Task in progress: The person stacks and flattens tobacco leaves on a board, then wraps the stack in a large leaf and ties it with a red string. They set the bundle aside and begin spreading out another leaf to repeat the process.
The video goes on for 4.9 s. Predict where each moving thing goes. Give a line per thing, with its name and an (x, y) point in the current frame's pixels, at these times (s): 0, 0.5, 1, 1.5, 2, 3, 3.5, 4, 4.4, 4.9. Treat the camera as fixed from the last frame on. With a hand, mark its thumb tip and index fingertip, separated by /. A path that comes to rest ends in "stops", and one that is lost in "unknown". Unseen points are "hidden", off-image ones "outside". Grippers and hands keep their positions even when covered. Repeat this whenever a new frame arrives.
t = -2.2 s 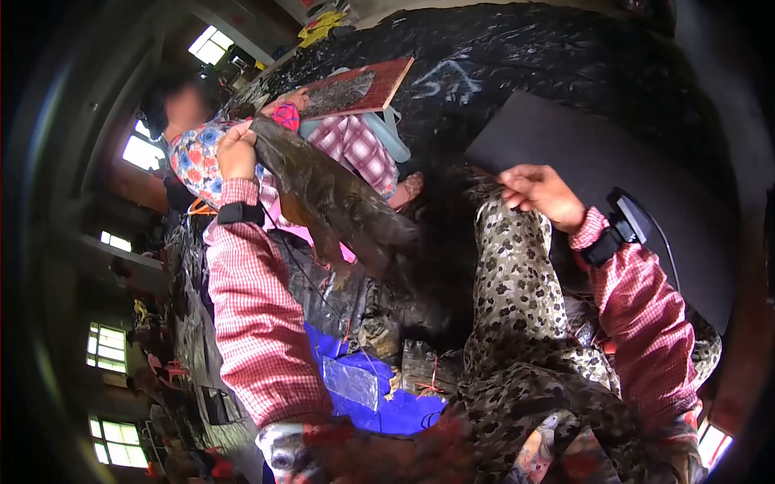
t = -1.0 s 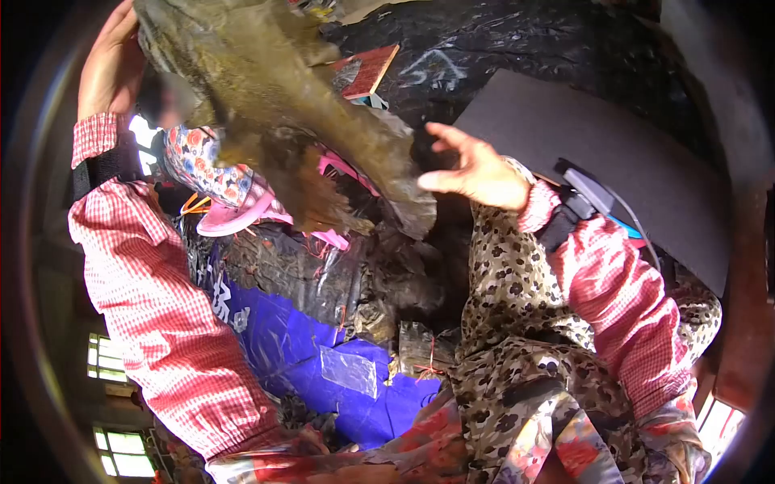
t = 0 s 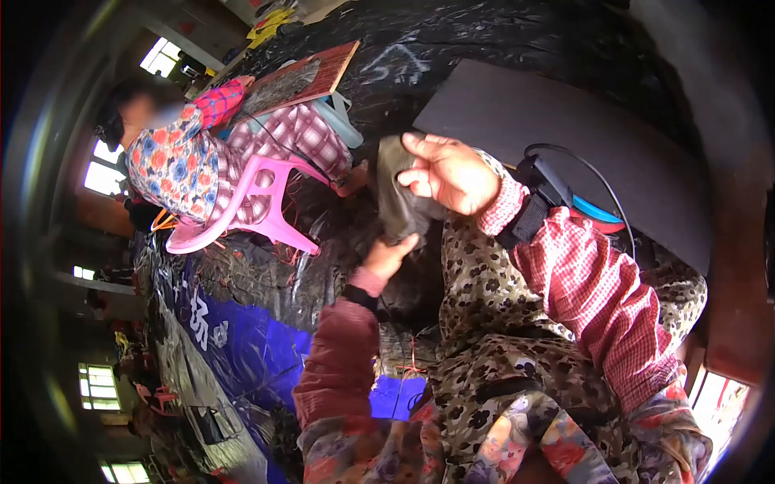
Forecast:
long dark olive-brown leaf: (397, 194) (293, 203) (324, 129) (316, 132) (332, 123) (232, 113) (537, 127) (616, 156) (623, 156) (633, 163)
left hand: (411, 237)/(410, 227) (174, 129)/(200, 109) (173, 27)/(186, 23) (205, 18)/(235, 11) (216, 45)/(221, 6) unknown
right hand: (410, 135)/(404, 144) (447, 157)/(436, 168) (444, 191)/(438, 194) (415, 218)/(412, 198) (420, 177)/(430, 176) (337, 201)/(348, 191) unknown

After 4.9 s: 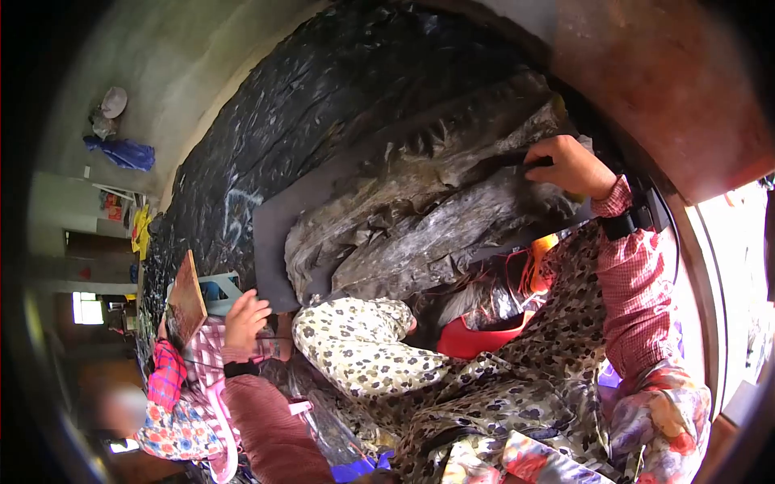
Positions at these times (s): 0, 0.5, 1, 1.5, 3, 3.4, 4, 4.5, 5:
long dark olive-brown leaf: (424, 203) (425, 201) (448, 193) (455, 197) (462, 181) (455, 185) (472, 186) (471, 182) (467, 181)
left hand: (250, 303)/(250, 293) (309, 306)/(307, 292) (354, 256)/(355, 249) (357, 295)/(345, 270) (317, 268)/(312, 245) (308, 268)/(300, 247) (308, 267)/(299, 249) (301, 270)/(291, 255) (330, 275)/(319, 255)
right hand: (532, 178)/(528, 163) (518, 172)/(518, 161) (549, 133)/(549, 103) (570, 152)/(573, 148) (584, 145)/(585, 136) (568, 118)/(559, 102) (594, 131)/(586, 119) (609, 137)/(602, 129) (563, 96)/(562, 92)

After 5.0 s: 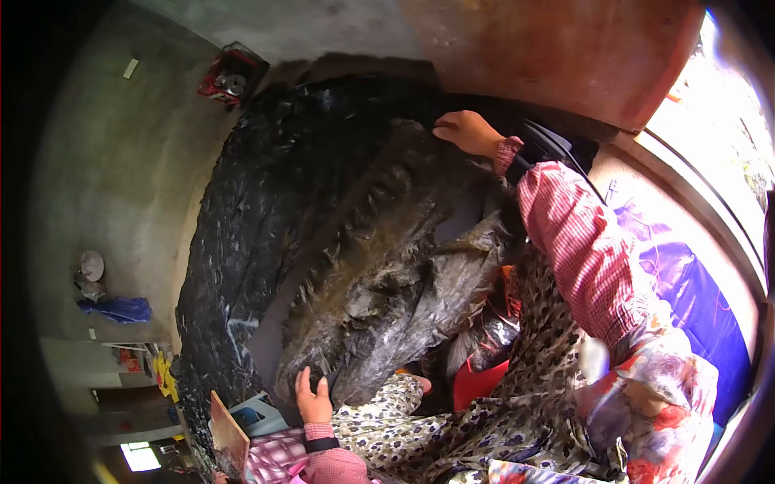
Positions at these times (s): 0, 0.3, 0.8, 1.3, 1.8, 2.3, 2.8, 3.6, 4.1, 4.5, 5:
long dark olive-brown leaf: (387, 266) (392, 256) (388, 277) (378, 287) (361, 304) (336, 309) (326, 320) (332, 313) (326, 320) (327, 322) (340, 324)
left hand: (322, 382)/(306, 369) (331, 379)/(315, 367) (332, 377)/(316, 367) (341, 377)/(327, 365) (349, 391)/(341, 390) (265, 372)/(262, 366) (270, 398)/(276, 397) (271, 360)/(268, 345) (267, 397)/(258, 387) (307, 398)/(306, 391) (309, 388)/(290, 372)
right hand: (438, 135)/(439, 129) (439, 103)/(440, 104) (470, 165)/(462, 155) (469, 233)/(465, 215) (467, 255)/(466, 242) (412, 181)/(406, 165) (403, 189)/(395, 174) (395, 217)/(388, 204) (391, 252)/(373, 229) (376, 223)/(380, 213) (385, 266)/(369, 256)

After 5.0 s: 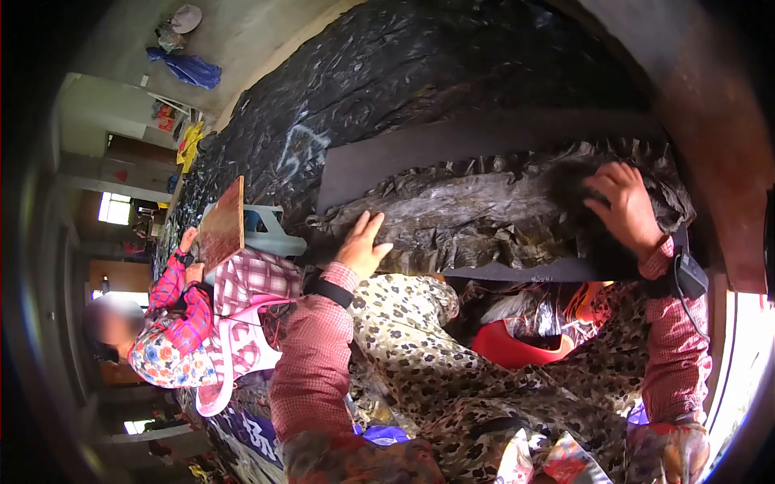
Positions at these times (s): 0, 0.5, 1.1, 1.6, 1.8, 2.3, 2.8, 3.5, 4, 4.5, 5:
long dark olive-brown leaf: (503, 209) (494, 208) (498, 201) (499, 202) (513, 198) (539, 194) (546, 196) (536, 190) (536, 195) (526, 195) (488, 202)
left hand: (386, 242)/(378, 212) (333, 216)/(332, 205) (344, 192)/(343, 184) (351, 232)/(352, 219) (360, 234)/(364, 217) (453, 201)/(456, 192) (465, 176)/(463, 169) (449, 193)/(454, 177) (434, 223)/(436, 214) (417, 241)/(423, 229) (365, 219)/(352, 222)
right hand: (597, 202)/(595, 181) (593, 203)/(592, 183) (593, 202)/(592, 181) (595, 202)/(594, 180) (609, 199)/(609, 179) (629, 206)/(632, 191) (596, 233)/(595, 218) (597, 233)/(594, 217) (606, 217)/(605, 208) (605, 227)/(604, 220) (603, 239)/(602, 215)

